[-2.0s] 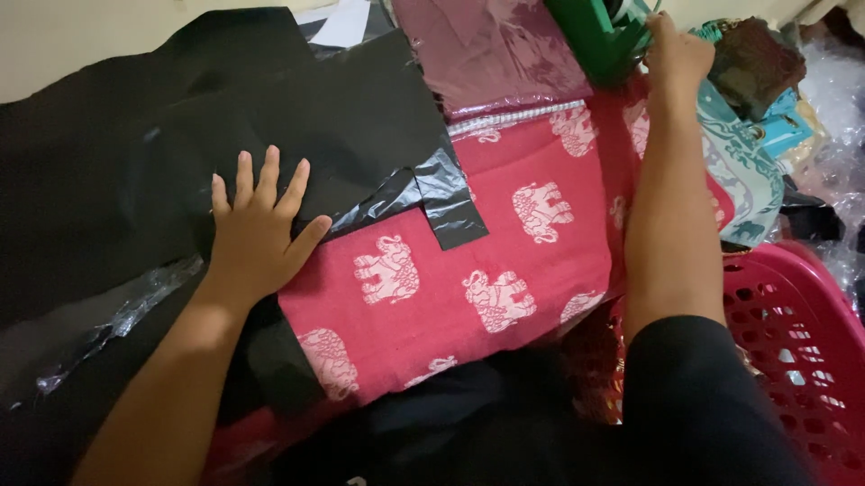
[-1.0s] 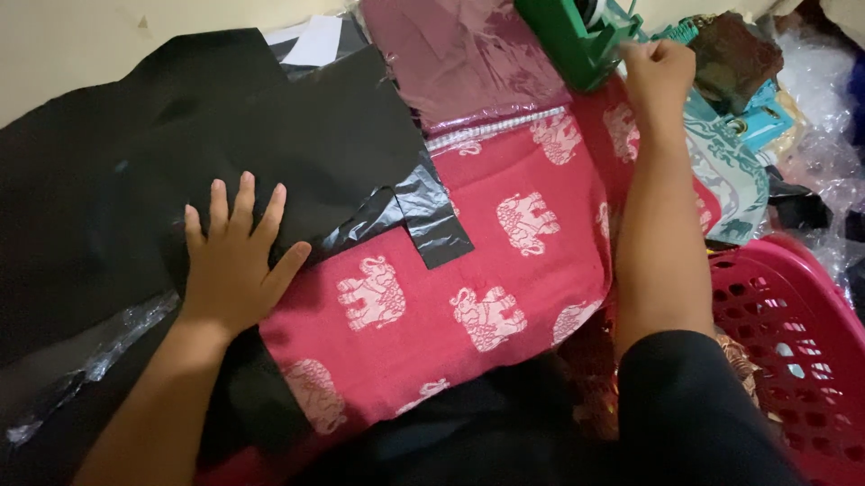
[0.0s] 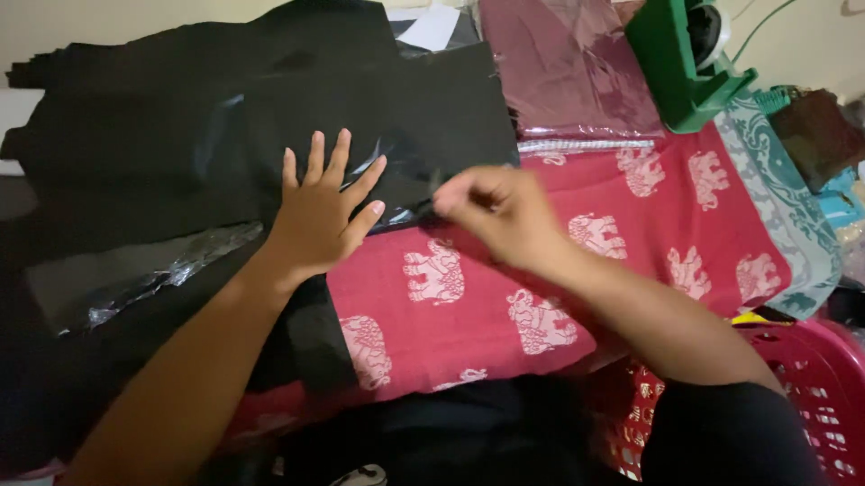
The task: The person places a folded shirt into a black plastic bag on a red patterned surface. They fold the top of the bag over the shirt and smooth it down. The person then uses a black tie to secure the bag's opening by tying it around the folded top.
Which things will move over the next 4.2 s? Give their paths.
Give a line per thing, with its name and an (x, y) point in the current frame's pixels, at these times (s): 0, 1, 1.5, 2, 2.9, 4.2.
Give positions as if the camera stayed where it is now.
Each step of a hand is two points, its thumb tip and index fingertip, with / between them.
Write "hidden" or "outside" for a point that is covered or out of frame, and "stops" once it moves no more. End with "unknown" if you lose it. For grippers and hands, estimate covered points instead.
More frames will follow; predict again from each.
piece of clear tape: (434, 186) (399, 219) (399, 221) (399, 218) (401, 223) (396, 213)
left hand: (380, 206)/(383, 164) (377, 203)/(381, 161) (379, 204)/(382, 162) (377, 199)/(383, 167) (382, 234)/(381, 214) (379, 205)/(379, 209)
right hand: (440, 205)/(440, 199) (402, 219)/(416, 205) (404, 223)/(414, 219) (400, 221)/(423, 226) (406, 236)/(413, 226) (404, 227)/(420, 222)

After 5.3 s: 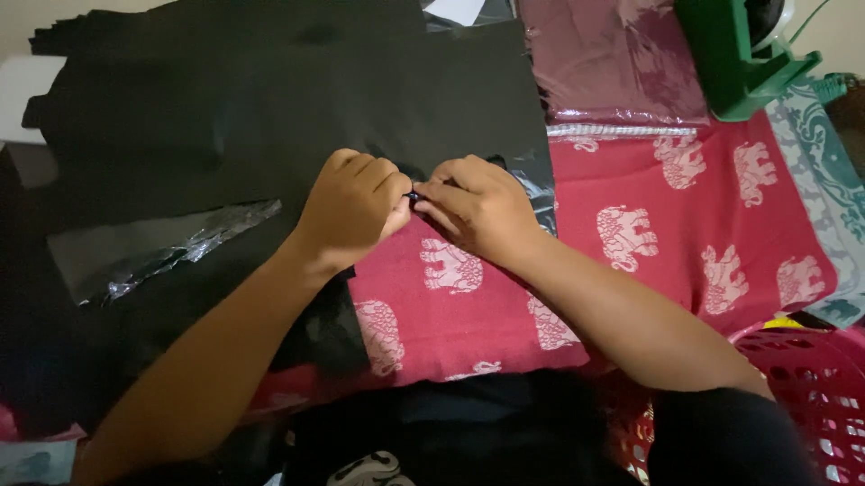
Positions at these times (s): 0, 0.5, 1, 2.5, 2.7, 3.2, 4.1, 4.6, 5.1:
left hand: (397, 192)/(397, 192) (397, 192)/(397, 192) (396, 211)/(400, 184) (323, 149)/(292, 111) (286, 146)/(259, 159) (300, 165)/(275, 190) (282, 158)/(259, 182) (279, 142)/(292, 114) (290, 129)/(240, 114)
right hand: (422, 199)/(424, 191) (420, 195)/(423, 185) (422, 191)/(436, 201) (525, 126)/(545, 141) (525, 174)/(552, 191) (533, 167)/(548, 171) (529, 178)/(520, 157) (536, 149)/(529, 139) (529, 153)/(522, 155)

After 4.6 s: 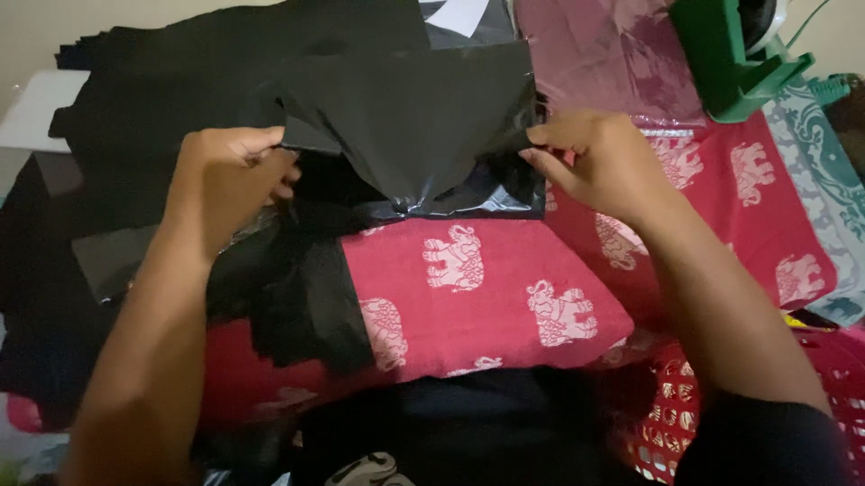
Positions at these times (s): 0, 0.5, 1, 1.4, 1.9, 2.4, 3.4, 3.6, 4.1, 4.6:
left hand: (288, 154)/(299, 128) (297, 142)/(252, 129) (293, 143)/(249, 126) (299, 149)/(253, 122) (297, 148)/(279, 117) (301, 130)/(246, 114) (300, 148)/(252, 117) (295, 143)/(252, 121) (290, 133)/(286, 130) (298, 114)/(259, 100)
right hand: (531, 157)/(524, 148) (526, 162)/(519, 163) (532, 165)/(526, 167) (516, 167)/(521, 173) (503, 196)/(498, 166) (499, 178)/(496, 135) (527, 140)/(536, 165) (519, 154)/(535, 123) (513, 148)/(521, 153) (500, 132)/(506, 103)

